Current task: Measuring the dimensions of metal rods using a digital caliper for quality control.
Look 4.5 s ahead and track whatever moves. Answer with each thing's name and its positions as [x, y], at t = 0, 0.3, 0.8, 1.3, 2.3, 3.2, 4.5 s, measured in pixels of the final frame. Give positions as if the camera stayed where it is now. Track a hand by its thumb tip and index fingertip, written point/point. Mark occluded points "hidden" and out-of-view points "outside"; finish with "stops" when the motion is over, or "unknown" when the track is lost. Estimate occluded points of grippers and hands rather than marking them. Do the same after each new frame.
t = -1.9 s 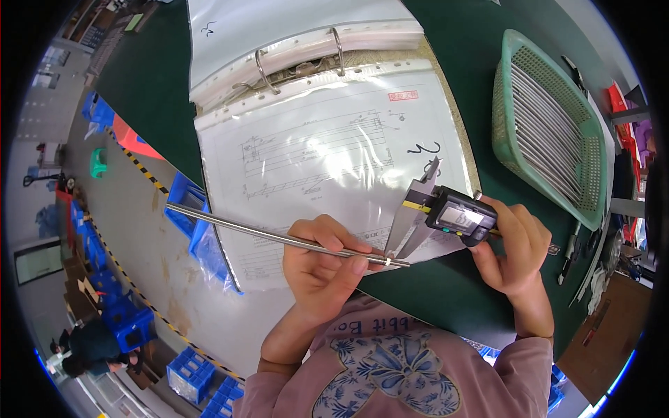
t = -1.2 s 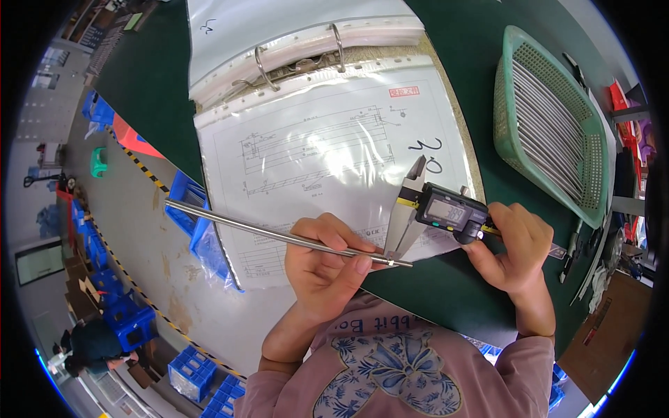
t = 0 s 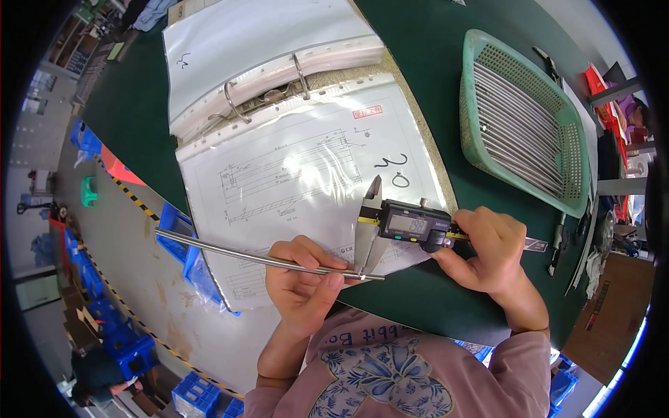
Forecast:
digital caliper: [416, 225] [416, 223] [431, 218] [434, 219] [432, 226] [427, 223] [441, 205]
right hand: [433, 247]/[458, 222] [432, 251]/[453, 222] [443, 242]/[465, 217] [448, 243]/[461, 205] [442, 249]/[468, 218] [440, 248]/[468, 221] [452, 236]/[466, 206]

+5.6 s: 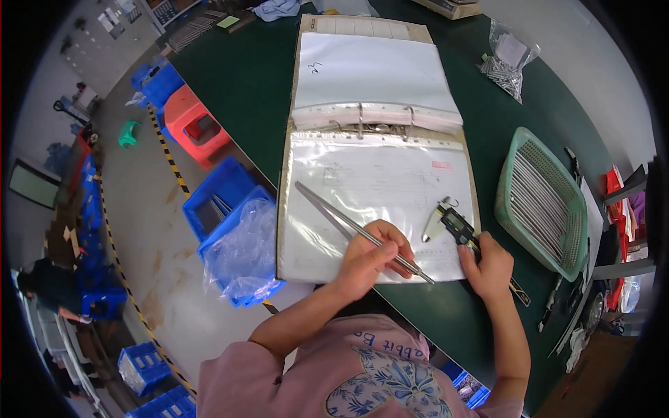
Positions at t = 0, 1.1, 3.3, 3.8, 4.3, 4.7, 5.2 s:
digital caliper: [461, 230] [474, 259] hidden hidden [641, 206] [644, 219] [632, 202]
long steel rod: [365, 233] [346, 240] [420, 158] hidden hidden hidden hidden
left hand: [393, 245]/[397, 241] [395, 258]/[390, 252] [468, 200]/[459, 197] [574, 225]/[571, 227] [536, 197]/[549, 216] [535, 179]/[534, 179] [516, 162]/[514, 162]
right hand: [462, 249]/[478, 248] [476, 273]/[497, 249] unknown

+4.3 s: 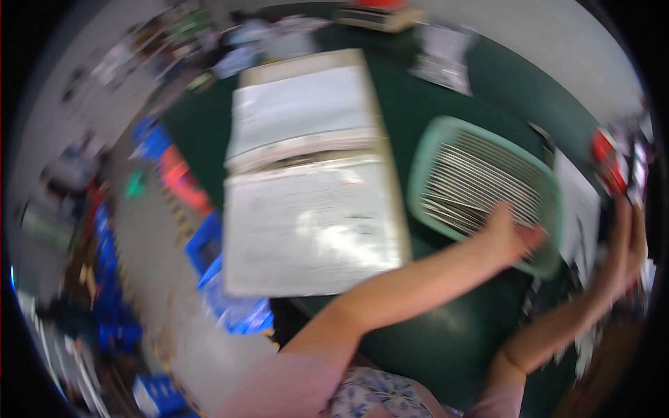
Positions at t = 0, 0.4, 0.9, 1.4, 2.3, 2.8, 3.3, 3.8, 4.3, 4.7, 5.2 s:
digital caliper: [633, 172] [639, 188] [622, 172] [581, 192] [457, 234] [437, 257] [418, 243] [420, 264] [414, 265] [419, 273] [423, 272]
long steel rod: hidden hidden hidden hidden [373, 255] [352, 264] [284, 273] [289, 272] stops
left hand: [506, 200]/[528, 218] [495, 181]/[496, 181] [483, 167]/[482, 167] [439, 183]/[439, 174] [405, 312]/[415, 290] [401, 284]/[419, 273] [350, 286]/[357, 279] [344, 291]/[348, 282] [343, 291]/[346, 283] [347, 293]/[351, 284] [342, 285]/[348, 284]
right hand: [625, 208]/[629, 199] [627, 226]/[632, 221] [615, 203]/[621, 197] unknown

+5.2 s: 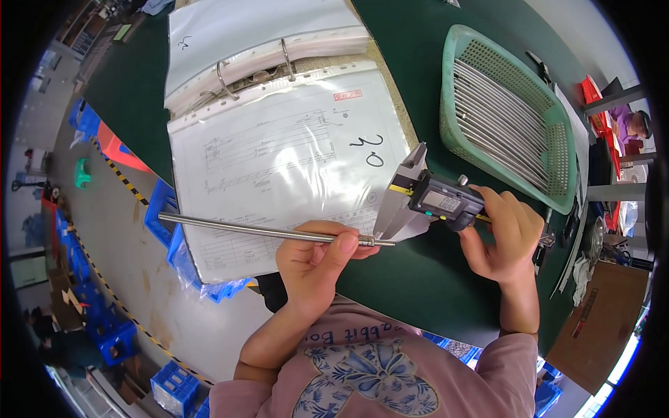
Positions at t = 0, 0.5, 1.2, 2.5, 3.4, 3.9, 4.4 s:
digital caliper: [446, 202] [441, 209] [440, 206] [438, 207] [474, 197] hidden hidden
long steel rod: [275, 233] [275, 234] [279, 232] [281, 231] [329, 200] [312, 167] [332, 172]
left hand: [347, 237]/[352, 233] [353, 242]/[357, 235] [357, 242]/[356, 237] [354, 252]/[354, 234] [396, 235]/[393, 229] [400, 197]/[403, 195] [416, 213]/[411, 208]
right hand: [458, 223]/[478, 188] [454, 227]/[475, 193] [452, 229]/[480, 208] [450, 228]/[476, 202] [475, 217]/[486, 191] [482, 174]/[497, 157] [513, 255]/[526, 207]

